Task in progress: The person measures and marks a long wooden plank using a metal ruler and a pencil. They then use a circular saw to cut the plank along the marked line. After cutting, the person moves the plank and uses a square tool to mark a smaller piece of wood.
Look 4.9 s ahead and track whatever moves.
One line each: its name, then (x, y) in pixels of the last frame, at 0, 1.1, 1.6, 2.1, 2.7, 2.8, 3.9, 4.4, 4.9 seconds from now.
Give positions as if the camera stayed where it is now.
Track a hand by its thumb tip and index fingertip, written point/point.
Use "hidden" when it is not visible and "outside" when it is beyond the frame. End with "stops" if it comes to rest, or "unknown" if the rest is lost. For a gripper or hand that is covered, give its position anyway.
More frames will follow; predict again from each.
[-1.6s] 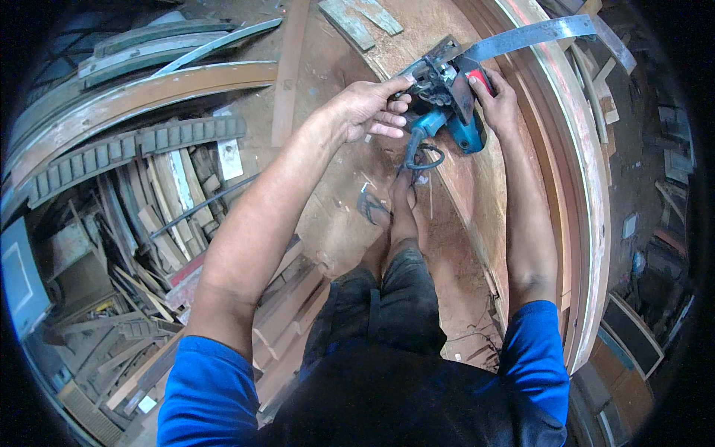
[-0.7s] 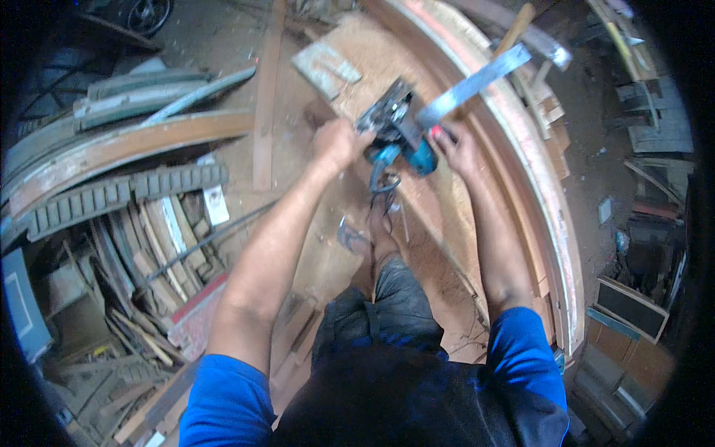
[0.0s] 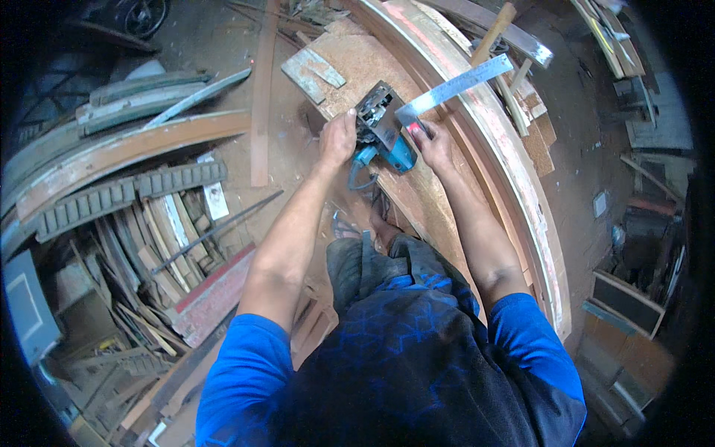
teal circular saw: (382, 129) (513, 124) (503, 120) (502, 123) (503, 131) (503, 132) (504, 126) (499, 125) (498, 130)
metal try square with red handle: (447, 89) (587, 97) (542, 63) (537, 57) (540, 61) (540, 61) (555, 65) (585, 241) (525, 323)
left hand: (354, 114)/(351, 119) (502, 76)/(501, 85) (494, 73)/(492, 84) (489, 74)/(489, 82) (502, 78)/(491, 87) (504, 78)/(492, 86) (489, 87)/(485, 93) (476, 93)/(468, 102) (483, 103)/(476, 112)
right hand: (415, 130)/(416, 124) (536, 119)/(536, 110) (513, 102)/(511, 94) (513, 97)/(512, 90) (516, 99)/(514, 91) (517, 99)/(516, 90) (507, 106)/(506, 98) (534, 226)/(535, 221) (518, 267)/(519, 267)

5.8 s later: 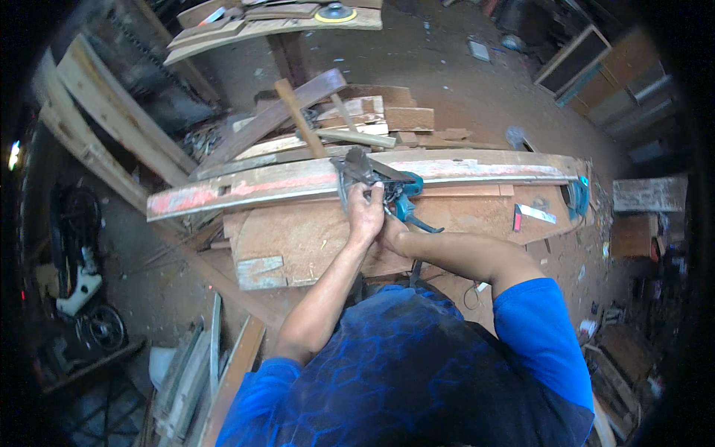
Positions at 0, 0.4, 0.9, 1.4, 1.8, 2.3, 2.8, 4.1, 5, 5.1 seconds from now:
teal circular saw: (380, 184) (417, 203) (470, 361) (466, 364) (475, 362) (481, 361) (494, 341) (330, 247) (340, 248) (340, 248)
long mortised plank with one painted face: (419, 171) (419, 171) (409, 176) (427, 205) (419, 230) (397, 237) (398, 225) (393, 218) stops
left hand: (379, 186)/(375, 193) (359, 163)/(355, 164) (360, 193)/(347, 160) (368, 227)/(360, 209) (376, 254)/(380, 229) (389, 256)/(400, 216) (425, 230)/(433, 194) (311, 323)/(308, 321) (348, 328)/(341, 329) (348, 329)/(340, 330)
right hand: (385, 237)/(379, 228) (403, 242)/(403, 232) (471, 362)/(470, 365) (477, 368)/(475, 366) (484, 365)/(482, 362) (491, 360)/(486, 366) (512, 343)/(507, 341) (360, 266)/(345, 251) (510, 218)/(516, 221) (509, 218)/(515, 222)

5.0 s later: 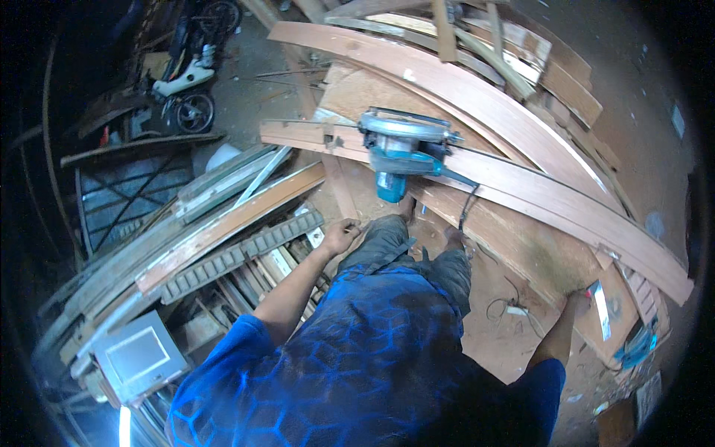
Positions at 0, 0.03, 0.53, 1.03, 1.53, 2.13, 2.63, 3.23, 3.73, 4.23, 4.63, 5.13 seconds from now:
metal try square with red handle: (601, 307) (600, 307) (376, 269) (259, 179) (266, 143) (276, 138) (277, 138) (276, 138) (277, 138) (280, 148) (279, 144) (278, 139)
left hand: (360, 229)/(356, 225) (359, 230)/(356, 225) (352, 213)/(362, 221) (287, 180)/(301, 196) (288, 158)/(292, 144) (298, 147)/(301, 135) (300, 149)/(304, 136) (301, 148)/(305, 137) (302, 148)/(304, 136) (300, 164)/(302, 150) (299, 158)/(301, 145) (302, 148)/(306, 137)
right hand: (581, 286)/(582, 295) (581, 286)/(581, 295) (398, 290)/(408, 270) (275, 230)/(282, 212) (333, 165)/(343, 160) (336, 151)/(344, 149) (334, 150)/(341, 148) (334, 150)/(339, 148) (337, 151)/(342, 148) (333, 162)/(338, 159) (333, 159)/(337, 155) (336, 150)/(342, 146)

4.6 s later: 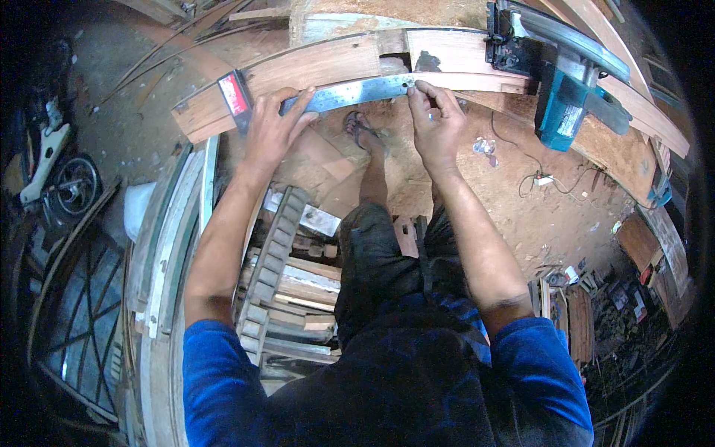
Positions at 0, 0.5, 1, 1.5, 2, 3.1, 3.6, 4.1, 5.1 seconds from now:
metal try square with red handle: (333, 97) (331, 80) (330, 79) (330, 79) (330, 76) (325, 98) (328, 84) stops
left hand: (311, 120)/(315, 91) (313, 98)/(319, 71) (313, 97)/(318, 69) (313, 96)/(317, 70) (313, 94)/(318, 67) (311, 118)/(313, 88) (310, 99)/(316, 72) stops
right hand: (413, 93)/(418, 84) (416, 75)/(421, 65) (415, 74)/(420, 66) (415, 74)/(419, 65) (415, 74)/(419, 66) (410, 80)/(415, 70) stops

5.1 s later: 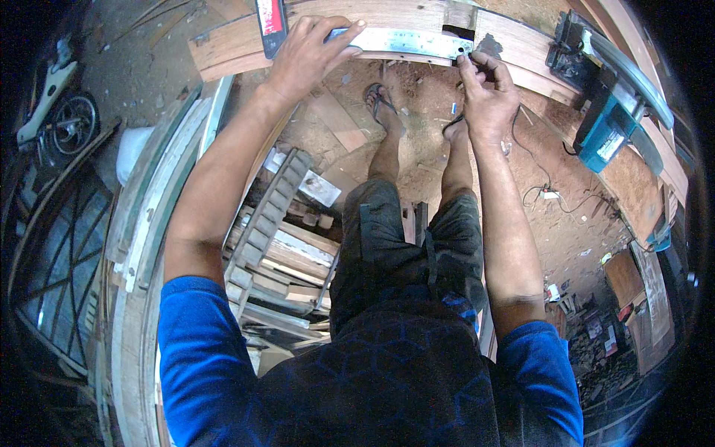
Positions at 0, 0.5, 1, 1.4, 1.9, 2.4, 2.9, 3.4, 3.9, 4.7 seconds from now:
teal circular saw: (611, 92) (611, 92) (611, 92) (611, 92) (611, 92) (611, 92) (611, 92) (614, 98) (655, 150) (663, 163)
metal try square with red handle: (378, 40) (377, 40) (378, 40) (377, 48) (515, 118) (678, 178) (655, 204) stops
long mortised plank with one painted face: (525, 56) (525, 56) (525, 56) (525, 56) (525, 56) (525, 56) (525, 56) (525, 56) (525, 56) (582, 88)
left hand: (355, 55)/(364, 28) (354, 54)/(365, 26) (353, 54)/(367, 26) (354, 69)/(353, 39) (518, 149)/(511, 156) (502, 96)/(495, 104) (506, 131)/(498, 139) (565, 15)/(557, 32) (638, 129)/(626, 126) (621, 145)/(641, 106)
right hand: (463, 60)/(472, 56) (462, 61)/(471, 57) (462, 61)/(471, 56) (463, 72)/(470, 64) (479, 251)/(485, 206) (656, 205)/(653, 197) (626, 189)/(619, 185) (639, 124)/(629, 131) (649, 186)/(634, 153) (661, 196)/(661, 190)

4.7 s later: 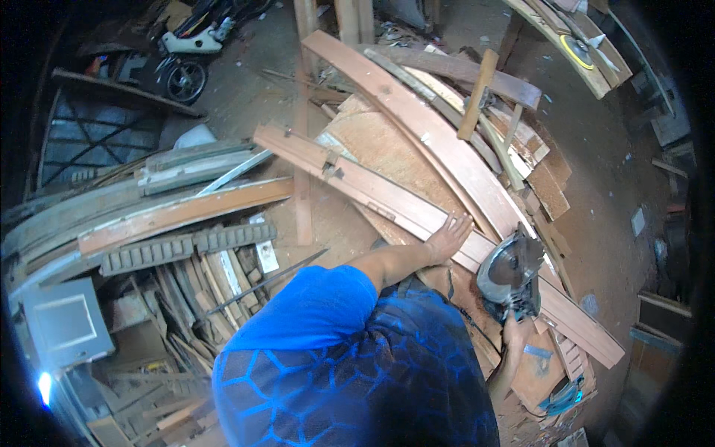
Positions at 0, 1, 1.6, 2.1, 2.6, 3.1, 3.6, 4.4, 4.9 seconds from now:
teal circular saw: (511, 279) (518, 338) (478, 338) (493, 371) (539, 379) (546, 376) stops
long mortised plank with one painted face: (441, 229) (417, 211) (416, 206) (457, 235) stops
left hand: (453, 262)/(472, 225) (354, 167)/(385, 145) (406, 224)/(432, 212) (400, 184)/(406, 172) (403, 242)/(395, 231) (464, 256)/(459, 244) (445, 371)/(442, 362) (544, 418)/(545, 417) (544, 420)/(546, 418)
right hand: (508, 313)/(516, 313) (487, 378)/(475, 382) (446, 372)/(438, 374) (471, 391)/(456, 394) (525, 384)/(524, 386) (525, 380)/(519, 379) outside (500, 406)/(502, 410) (501, 396)/(506, 397)

